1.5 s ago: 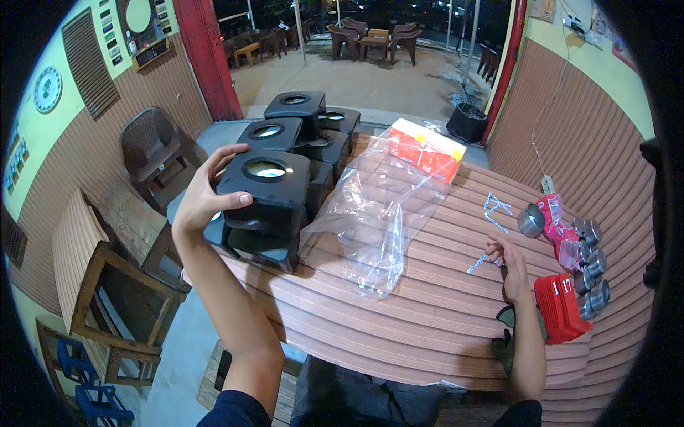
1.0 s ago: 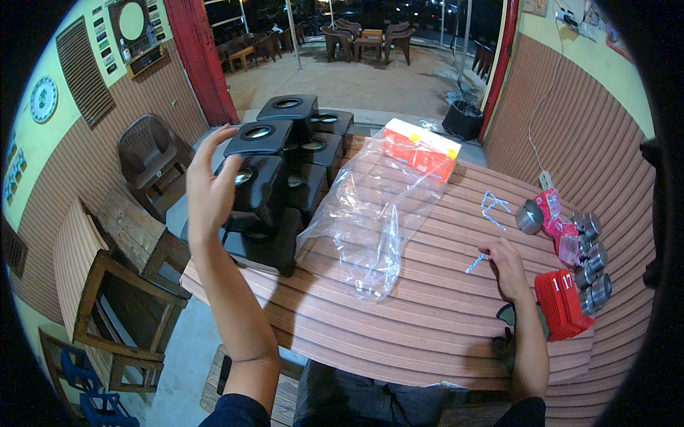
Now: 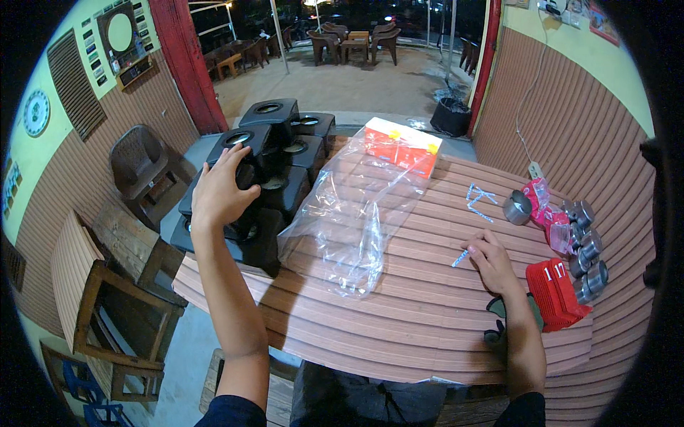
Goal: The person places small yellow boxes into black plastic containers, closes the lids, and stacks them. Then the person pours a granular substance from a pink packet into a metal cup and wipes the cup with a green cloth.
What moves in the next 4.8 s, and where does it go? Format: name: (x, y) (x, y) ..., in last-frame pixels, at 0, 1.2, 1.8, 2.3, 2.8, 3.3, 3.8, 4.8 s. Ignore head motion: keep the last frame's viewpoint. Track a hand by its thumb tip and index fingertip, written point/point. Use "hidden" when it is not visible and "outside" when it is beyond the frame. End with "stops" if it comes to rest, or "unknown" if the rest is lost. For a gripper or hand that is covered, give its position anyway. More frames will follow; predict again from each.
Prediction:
notched metal cup: (517, 207) (517, 207) (517, 207) (517, 207) (517, 207) (514, 205) (450, 237) (422, 233)
pink plastic packet: (557, 232) (557, 232) (557, 232) (557, 232) (557, 232) (557, 232) (557, 232) (496, 232)
left hand: (252, 188)/(245, 148) (427, 284)/(440, 253) (423, 281)/(436, 253) (425, 282)/(437, 253) (427, 282)/(437, 253) (425, 279)/(437, 252) (434, 272)/(434, 217) (425, 253)/(414, 203)
right hand: (469, 249)/(466, 247) (593, 244)/(591, 230) (581, 280)/(599, 269) (587, 281)/(591, 284) (592, 260)/(605, 242) (505, 218)/(518, 213) (454, 262)/(464, 249) (490, 264)/(500, 257)

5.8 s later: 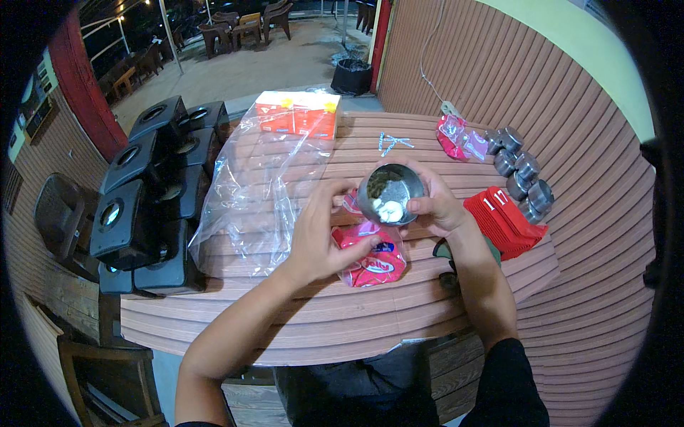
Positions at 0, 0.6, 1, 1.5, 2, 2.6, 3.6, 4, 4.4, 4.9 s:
notched metal cup: (391, 194) (390, 185) (384, 189) (383, 196) (380, 199) (382, 193) (378, 198) (407, 163) (453, 144) (440, 166)
pink plastic packet: (371, 254) (370, 229) (370, 227) (369, 229) (368, 233) (366, 230) (369, 231) (372, 220) (373, 231) (389, 240)
left hand: (371, 241)/(349, 190) (350, 239)/(355, 224) (354, 240)/(359, 224) (359, 238)/(359, 220) (363, 252)/(358, 225) (363, 254)/(358, 218) (361, 252)/(356, 219) (361, 252)/(357, 215) (342, 253)/(344, 226) (363, 190)/(361, 187)
right hand: (404, 210)/(379, 166) (397, 216)/(397, 156) (395, 217)/(384, 174) (404, 216)/(381, 188) (405, 218)/(381, 193) (403, 214)/(387, 185) (396, 219)/(372, 190) (403, 197)/(419, 148) (444, 157)/(465, 134) (440, 166)/(455, 157)

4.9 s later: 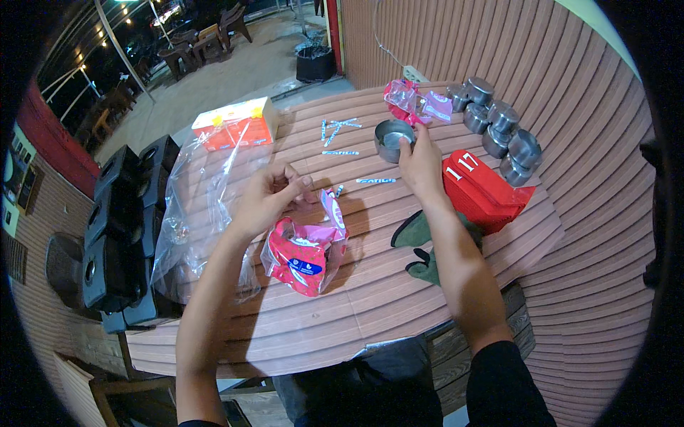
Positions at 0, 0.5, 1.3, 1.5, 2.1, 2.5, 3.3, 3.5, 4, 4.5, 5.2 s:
pink plastic packet: (305, 252) (305, 252) (305, 252) (305, 252) (305, 252) (305, 252) (305, 252) (312, 253) (308, 262) (314, 200) (322, 192)
blue-white paper wrapper: (338, 192) (327, 195) (329, 232) hidden hidden hidden hidden hidden hidden hidden hidden
blue-white paper wrapper: (375, 180) (366, 180) hidden hidden (351, 249) (353, 230) (353, 230) (353, 230) hidden hidden hidden
bunch of blue-white paper wrappers: (337, 127) (337, 127) (337, 127) (337, 127) (337, 127) (337, 127) (339, 168) (330, 171) (333, 239) hidden hidden
left hand: (305, 190)/(305, 186) (331, 211)/(333, 197) (330, 239)/(340, 229) (327, 240)/(337, 227) (290, 209)/(279, 197) (305, 210)/(298, 187) (306, 222)/(310, 192) (320, 254)/(326, 221) (294, 254)/(299, 247) (293, 214)/(313, 200) (303, 208)/(310, 196)
right hand: (397, 140)/(414, 125) (372, 183)/(379, 180) (346, 153)/(352, 147) (343, 155)/(351, 151) (324, 214)/(333, 213) (325, 142)/(332, 113) (349, 170)/(343, 169) (342, 181)/(333, 180) (350, 243)/(330, 242) (362, 192)/(329, 183) (367, 165)/(367, 154)

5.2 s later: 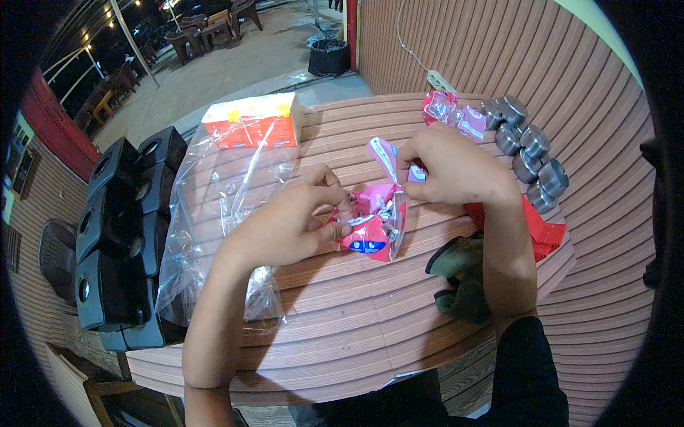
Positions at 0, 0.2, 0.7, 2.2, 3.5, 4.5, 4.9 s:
pink plastic packet: (371, 222) (379, 207) (366, 177) (430, 112) (513, 85) (363, 175) (370, 170)
pink plastic packet: (449, 113) (449, 113) (449, 113) hidden (405, 90) (347, 156) (374, 134)
left hand: (340, 232)/(347, 217) (337, 228)/(345, 210) (328, 197)/(326, 183) (325, 129)/(319, 120) (380, 98)/(369, 94) (353, 174)/(345, 151) (358, 181)/(354, 153)
right hand: (410, 186)/(410, 174) (410, 175)/(410, 160) (393, 131)/(391, 124) (447, 130)/(448, 53) (522, 103)/(546, 61) (368, 190)/(355, 166) (367, 133)/(369, 121)

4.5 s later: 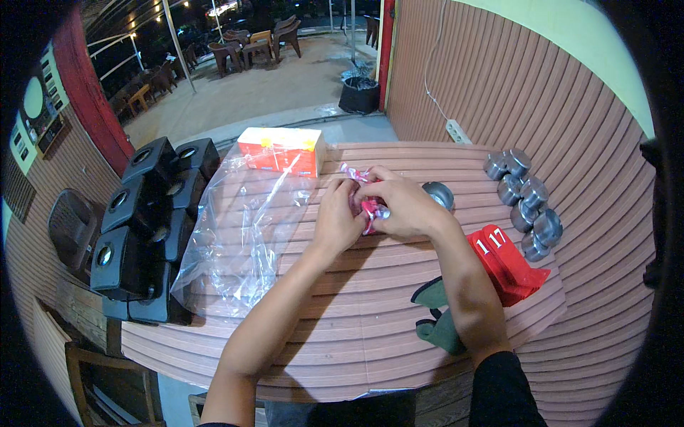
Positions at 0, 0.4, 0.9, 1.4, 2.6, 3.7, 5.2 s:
notched metal cup: (438, 197) (438, 197) (438, 197) (438, 197) (438, 197) (423, 211) (348, 284)
pink plastic packet: (370, 210) (376, 207) (375, 212) (376, 213) (422, 123) (453, 174) (453, 174)
pink plastic packet: (357, 192) (383, 176) hidden hidden hidden hidden hidden
green cloth: (438, 317) (438, 317) (438, 317) (438, 317) (438, 317) (438, 317) (443, 332)
left hand: (362, 209)/(357, 187) (365, 216)/(365, 191) (358, 209)/(371, 187) (362, 223)/(376, 198) (385, 204)/(386, 167) (414, 248)/(408, 201) (364, 317)/(340, 248)
right hand: (372, 223)/(363, 201) (377, 174)/(380, 164) (389, 217)/(390, 216) (386, 210)/(386, 208) (432, 143)/(437, 131) (424, 187)/(425, 184) (426, 340)/(453, 352)

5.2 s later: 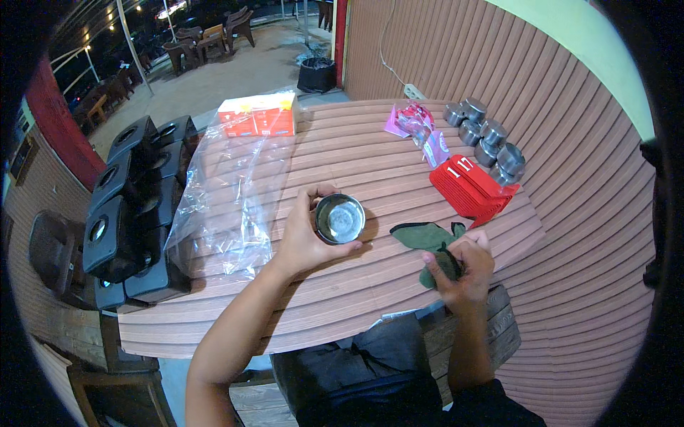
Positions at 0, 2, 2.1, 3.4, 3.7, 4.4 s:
notched metal cup: (339, 219) (329, 221) (329, 221) (336, 237) (331, 252) (328, 215)
green cloth: (436, 250) (408, 264) (402, 267) (391, 247) (392, 237) (355, 269)
left hand: (360, 246)/(327, 184) (296, 191)/(334, 188) (296, 191)/(335, 188) (318, 206)/(344, 213) (332, 219)/(344, 238) (308, 195)/(330, 186)
right hand: (423, 255)/(450, 263) (446, 274)/(418, 249) (436, 277)/(409, 253) (338, 293)/(336, 272) (353, 277)/(344, 268) (339, 263)/(326, 251)

